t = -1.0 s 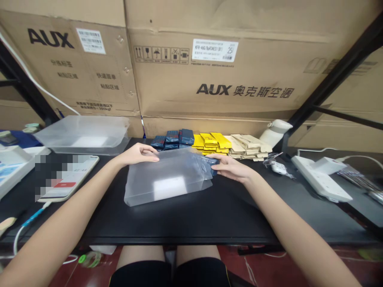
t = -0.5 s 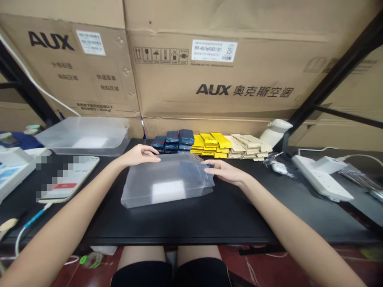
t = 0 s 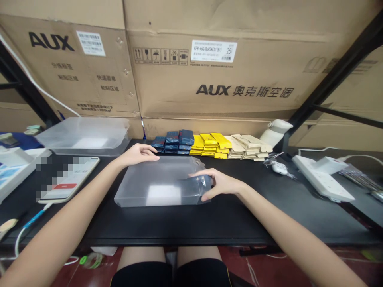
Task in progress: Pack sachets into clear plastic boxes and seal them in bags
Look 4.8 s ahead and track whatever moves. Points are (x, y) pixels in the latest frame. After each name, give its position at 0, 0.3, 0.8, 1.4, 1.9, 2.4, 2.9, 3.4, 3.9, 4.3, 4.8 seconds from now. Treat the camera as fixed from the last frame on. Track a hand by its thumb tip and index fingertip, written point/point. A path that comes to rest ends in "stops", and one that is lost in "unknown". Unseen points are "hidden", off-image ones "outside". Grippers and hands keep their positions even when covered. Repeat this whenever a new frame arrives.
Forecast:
clear plastic box: (162, 182) (161, 178) (171, 158) (172, 160) (199, 176) (216, 199) (217, 207) (186, 181) stops
dark blue sachet: (195, 188) (197, 186) (208, 172) (195, 182) (191, 163) (185, 180) (177, 182) (150, 178) stops
right hand: (203, 201)/(190, 180) (201, 192)/(194, 181) (214, 174)/(213, 163) (214, 194)/(195, 173) (201, 174)/(194, 155) (185, 199)/(179, 173) (184, 205)/(172, 189) (208, 170)/(215, 170) (227, 158)/(236, 158) (223, 157)/(234, 159) (224, 156)/(226, 154)

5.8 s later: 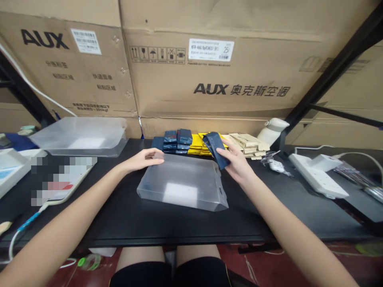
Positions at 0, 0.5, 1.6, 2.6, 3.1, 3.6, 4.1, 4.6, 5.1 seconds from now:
clear plastic box: (183, 182) (182, 176) (172, 166) (171, 167) (172, 171) (170, 171) (177, 175) (184, 184) (201, 200)
dark blue sachet: (217, 150) (202, 162) (221, 167) (207, 175) (196, 177) (192, 182) (186, 190) (182, 174) (177, 181)
left hand: (163, 161)/(164, 155) (163, 161)/(159, 158) (152, 151)/(151, 142) (152, 153)/(153, 144) (154, 155)/(156, 147) (153, 154)/(154, 146) (158, 157)/(159, 148) (162, 161)/(164, 153) (177, 172)/(179, 162)
right hand: (215, 150)/(216, 139) (203, 170)/(200, 157) (218, 164)/(210, 163) (218, 177)/(207, 170) (204, 171)/(198, 167) (212, 181)/(200, 175) (205, 195)/(191, 189) (194, 176)/(188, 170) (184, 202)/(178, 183)

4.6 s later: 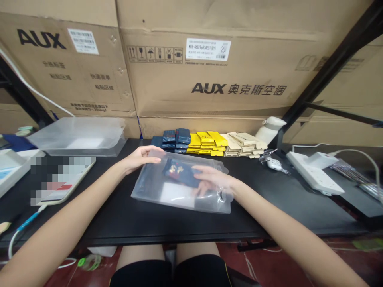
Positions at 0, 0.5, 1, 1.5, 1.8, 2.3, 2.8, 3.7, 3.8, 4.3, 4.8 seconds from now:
clear plastic box: (183, 183) (199, 197) (199, 199) (181, 179) stops
dark blue sachet: (181, 173) (175, 180) (163, 191) (148, 176) (148, 176) (148, 176) (148, 176) (148, 176) (148, 176) hidden hidden
dark blue sachet: (157, 141) (157, 141) (157, 141) (157, 141) (157, 141) (157, 141) (156, 139) (153, 128) (165, 135) (182, 167) (197, 153)
left hand: (161, 160)/(163, 152) (176, 170)/(178, 160) (176, 170)/(177, 160) (162, 160)/(163, 153) (156, 146)/(155, 146) (153, 144)/(152, 144) (152, 144)/(151, 138) (147, 138)/(143, 137) (155, 143)/(151, 142) (169, 164)/(169, 161) (168, 155)/(168, 152)
right hand: (193, 175)/(187, 169) (183, 200)/(177, 181) (181, 203)/(170, 184) (227, 159)/(232, 159) (225, 158)/(231, 157) (223, 161)/(229, 157) (222, 158)/(228, 158) (221, 157)/(225, 156) (218, 154)/(220, 152) (201, 176)/(192, 158) (210, 154)/(205, 151)

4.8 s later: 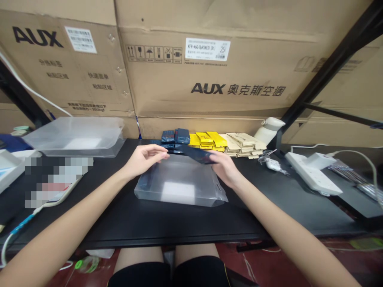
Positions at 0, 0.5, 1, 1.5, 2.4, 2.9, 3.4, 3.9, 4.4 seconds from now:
clear plastic box: (180, 181) (176, 176) (168, 166) (165, 161) stops
dark blue sachet: (196, 154) (229, 156) (213, 160) (203, 151) (218, 170) (220, 188) (212, 163) (216, 151) (208, 152)
left hand: (167, 155)/(167, 153) (160, 162)/(159, 155) (152, 154)/(149, 147) (147, 146)/(143, 141) stops
right hand: (210, 155)/(204, 152) (219, 142)/(213, 151) (211, 151)/(210, 151) (209, 156)/(207, 147) (216, 144)/(218, 153) (208, 178)/(204, 168) (211, 151)/(217, 153) (223, 142)/(219, 143) (213, 149)/(211, 145)

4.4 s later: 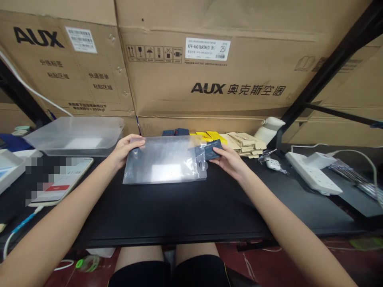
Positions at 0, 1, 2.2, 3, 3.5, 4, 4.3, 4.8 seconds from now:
clear plastic box: (165, 160) (171, 167) (191, 189) (182, 181) (174, 186) stops
dark blue sachet: (208, 151) (188, 169) (171, 181) (147, 184) stops
dark blue sachet: (155, 144) (155, 144) (155, 144) (155, 144) (155, 144) (155, 144) (155, 144) (145, 146)
left hand: (146, 143)/(142, 138) (154, 148)/(150, 144) (173, 160)/(169, 156) (165, 163)/(163, 155) (132, 165)/(126, 167) (108, 165)/(103, 157) (150, 153)/(154, 147) (136, 148)/(144, 143)
right hand: (213, 149)/(210, 144) (200, 176)/(206, 179) (184, 204)/(176, 196) (191, 175)/(184, 174) (200, 173)/(195, 174) (198, 173)/(192, 172) (206, 166)/(201, 165) (212, 159)/(208, 158)

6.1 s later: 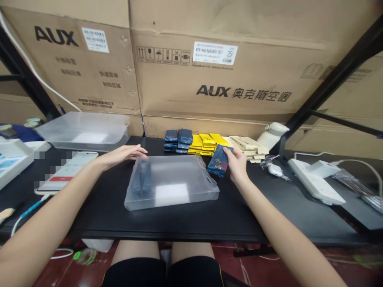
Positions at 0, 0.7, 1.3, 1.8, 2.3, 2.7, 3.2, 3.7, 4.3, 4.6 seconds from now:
clear plastic box: (171, 181) (167, 176) (169, 175) (179, 187) (186, 196) (184, 187) (180, 181) stops
dark blue sachet: (220, 161) (211, 158) (188, 166) (175, 179) (159, 184) (156, 177) stops
dark blue sachet: (172, 134) (172, 134) (172, 134) (172, 134) (172, 134) (172, 134) (172, 134) (172, 134) (205, 162) (210, 155)
left hand: (143, 149)/(149, 155) (145, 160)/(147, 158) (147, 160)/(147, 158) (157, 166)/(156, 164) (166, 168)/(164, 165) (165, 168)/(164, 163) (162, 147)/(159, 148) (170, 138)/(163, 143) (199, 162)/(188, 169) (170, 154)/(167, 153)
right hand: (223, 146)/(223, 150) (215, 154)/(218, 154) (198, 168)/(204, 171) (189, 171)/(196, 178) (180, 207)/(164, 196) (187, 184)/(179, 184) (231, 156)/(233, 156) (228, 156)/(230, 156) (211, 152)/(209, 147) (216, 149)/(218, 147)

